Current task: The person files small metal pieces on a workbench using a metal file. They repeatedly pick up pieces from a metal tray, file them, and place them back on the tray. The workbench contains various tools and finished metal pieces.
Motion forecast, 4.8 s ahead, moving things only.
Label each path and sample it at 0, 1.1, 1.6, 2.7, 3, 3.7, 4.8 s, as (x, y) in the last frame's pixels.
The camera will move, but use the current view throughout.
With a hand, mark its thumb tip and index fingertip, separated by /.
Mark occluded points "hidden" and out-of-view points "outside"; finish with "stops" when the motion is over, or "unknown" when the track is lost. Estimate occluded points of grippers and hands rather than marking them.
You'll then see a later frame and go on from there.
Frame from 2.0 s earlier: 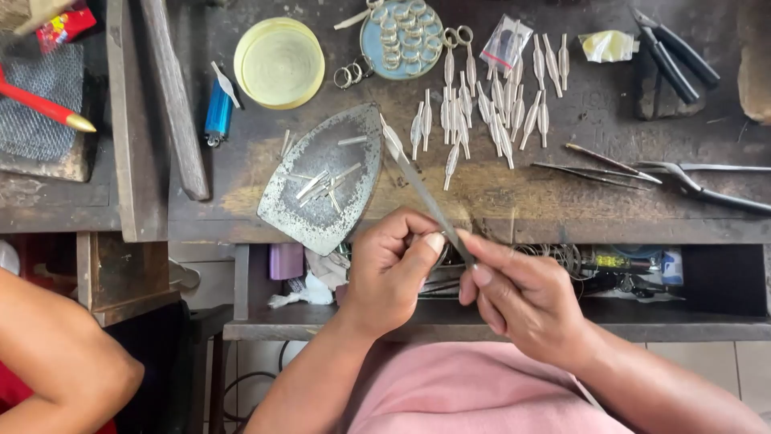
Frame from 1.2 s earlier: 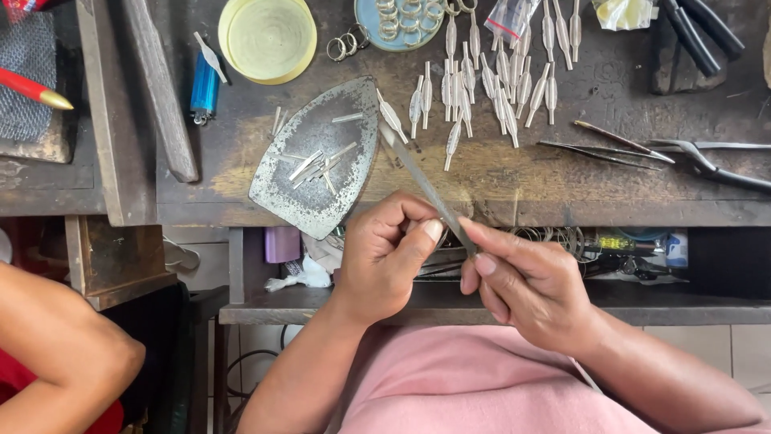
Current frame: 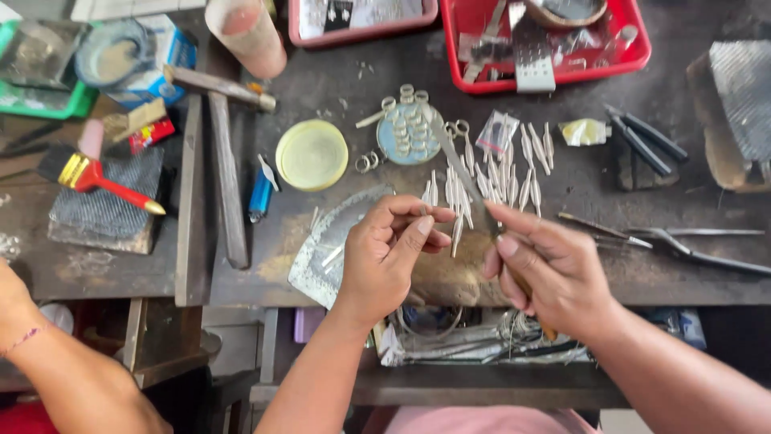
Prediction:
flat metal file with wooden handle: (478, 203) (474, 214) (466, 220) (461, 321) (469, 333) (457, 296) (454, 300)
small thin silver strip: (431, 213) (437, 218) (438, 225) (450, 322) (458, 334) (463, 324) (468, 335)
left hand: (426, 223)/(428, 215) (433, 227)/(439, 219) (435, 235)/(439, 232) (447, 326)/(446, 344) (454, 338)/(453, 355) (459, 327)/(458, 346) (461, 341)/(460, 357)
right hand: (506, 248)/(492, 204) (500, 254)/(485, 216) (496, 260)/(480, 224) (496, 366)/(475, 329) (501, 375)/(482, 337) (493, 350)/(477, 315) (487, 342)/(467, 309)

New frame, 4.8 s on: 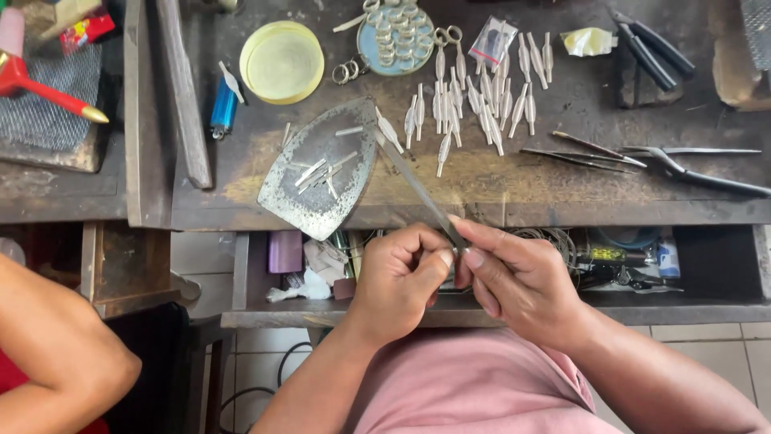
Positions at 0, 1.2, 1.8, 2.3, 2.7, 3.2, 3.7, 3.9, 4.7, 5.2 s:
flat metal file with wooden handle: (438, 215) (451, 177) (449, 178) (449, 187) (451, 190) (446, 185) (450, 191) (450, 184) (457, 180) (440, 227)
small thin silver strip: (453, 250) (359, 134) (355, 134) stops
small thin silver strip: hidden hidden hidden hidden hidden hidden (455, 229) (455, 226) (420, 217) (422, 216)
left hand: (445, 257)/(443, 273) (349, 128)/(353, 121) (340, 158)/(333, 172) (346, 168)/(341, 181) (381, 178)/(358, 178) (386, 185)/(391, 191) (463, 231)/(461, 227) (458, 230)/(454, 236) (415, 222)/(422, 215) (417, 221)/(416, 237)
right hand: (472, 258)/(453, 222) (483, 211)/(468, 172) (477, 206)/(458, 168) (474, 213)/(454, 179) (470, 214)/(452, 180) (469, 211)/(452, 183) (458, 226)/(446, 183) (461, 228)/(454, 179) (483, 222)/(467, 187) (470, 265)/(451, 230)

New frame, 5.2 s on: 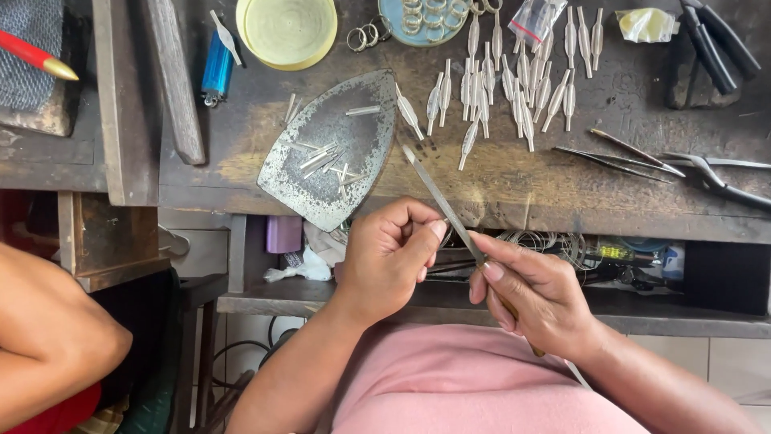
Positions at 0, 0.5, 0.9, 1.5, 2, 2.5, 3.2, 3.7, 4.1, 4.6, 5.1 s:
flat metal file with wooden handle: (461, 230) (455, 196) (458, 222) (454, 197) (453, 189) (453, 188) (455, 215) (455, 213) (453, 194) (454, 213) (457, 220)
small thin silver strip: (446, 221) (461, 223) (443, 209) (455, 212) (457, 212) (459, 211) (443, 208) (446, 211) (455, 211) (443, 207) (440, 203)
left hand: (439, 226)/(437, 243) (453, 227)/(452, 242) (437, 216)/(438, 229) (448, 218)/(450, 234) (451, 216)/(450, 231) (452, 218)/(450, 236) (436, 213)/(436, 229) (440, 216)/(440, 232) (449, 218)/(447, 232) (437, 214)/(438, 223) (433, 210)/(434, 223)
right hand: (491, 273)/(474, 236) (488, 255)/(477, 213) (488, 269)/(471, 227) (484, 246)/(471, 207) (483, 245)/(470, 205) (484, 246)/(472, 207) (483, 260)/(465, 220) (481, 259)/(468, 217) (481, 247)/(470, 207) (480, 257)/(465, 215) (483, 260)/(466, 219)

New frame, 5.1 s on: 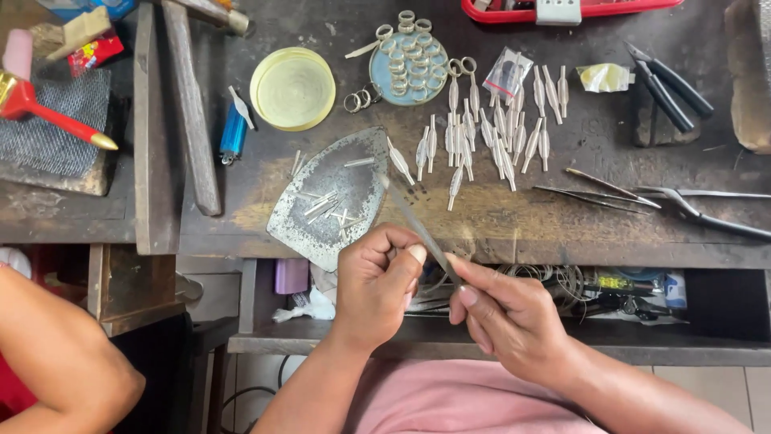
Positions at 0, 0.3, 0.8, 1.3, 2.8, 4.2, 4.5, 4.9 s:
flat metal file with wooden handle: (441, 259) (437, 250) (438, 252) (435, 248) (436, 259) (434, 239) (436, 246) (434, 246)
small thin silver strip: (424, 245) (427, 245) (425, 244) (427, 247) (422, 248) (437, 256) (432, 253) (429, 252)
left hand: (418, 251)/(420, 263) (422, 250)/(422, 261) (419, 250)/(418, 261) (423, 252)/(422, 263) (417, 256)/(415, 266) (430, 261)/(430, 277) (428, 256)/(426, 275) (425, 256)/(424, 272)

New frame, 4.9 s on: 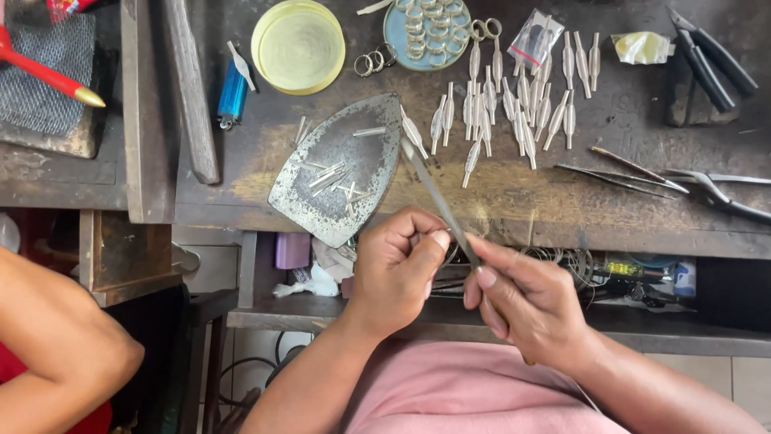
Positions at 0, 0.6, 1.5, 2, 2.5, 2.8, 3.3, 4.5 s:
flat metal file with wooden handle: (453, 224) (450, 214) (448, 195) (462, 233) (472, 234) (454, 241) (450, 218) (491, 224)
small thin silver strip: (448, 230) (455, 233) (467, 245) (453, 232) (435, 230) (440, 233) (457, 241) (445, 234)
left hand: (444, 235)/(442, 252) (447, 237)/(445, 254) (459, 248)/(455, 271) (447, 239)/(446, 248) (428, 236)/(427, 252) (433, 236)/(432, 252) (449, 246)/(448, 261) (439, 241)/(445, 246)
right hand: (485, 280)/(472, 238) (481, 270)/(467, 227) (485, 255)/(470, 214) (496, 287)/(481, 247) (508, 288)/(492, 248) (488, 289)/(470, 251) (484, 273)/(468, 233) (522, 277)/(511, 234)

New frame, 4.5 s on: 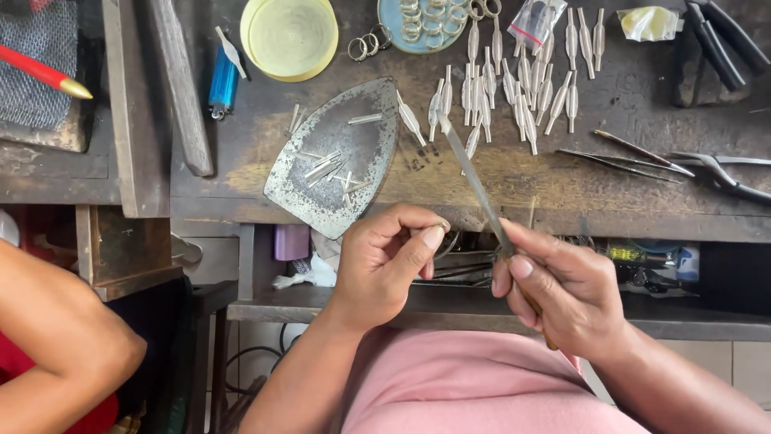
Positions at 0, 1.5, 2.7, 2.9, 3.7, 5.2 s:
flat metal file with wooden handle: (490, 213) (454, 216) (464, 222) (454, 210) (453, 214) (462, 233)
small thin silver strip: (443, 225) (455, 226) (446, 228) (462, 234) (459, 230) (446, 224)
left hand: (437, 233)/(443, 237) (449, 230)/(449, 245) (439, 232)/(437, 248) (455, 237)/(454, 253) (452, 233)/(451, 248) (441, 229)/(440, 245)
right hand: (523, 267)/(511, 223) (487, 266)/(472, 226) (499, 279)/(486, 236) (492, 270)/(475, 228) (489, 265)/(472, 226) (495, 275)/(478, 237)

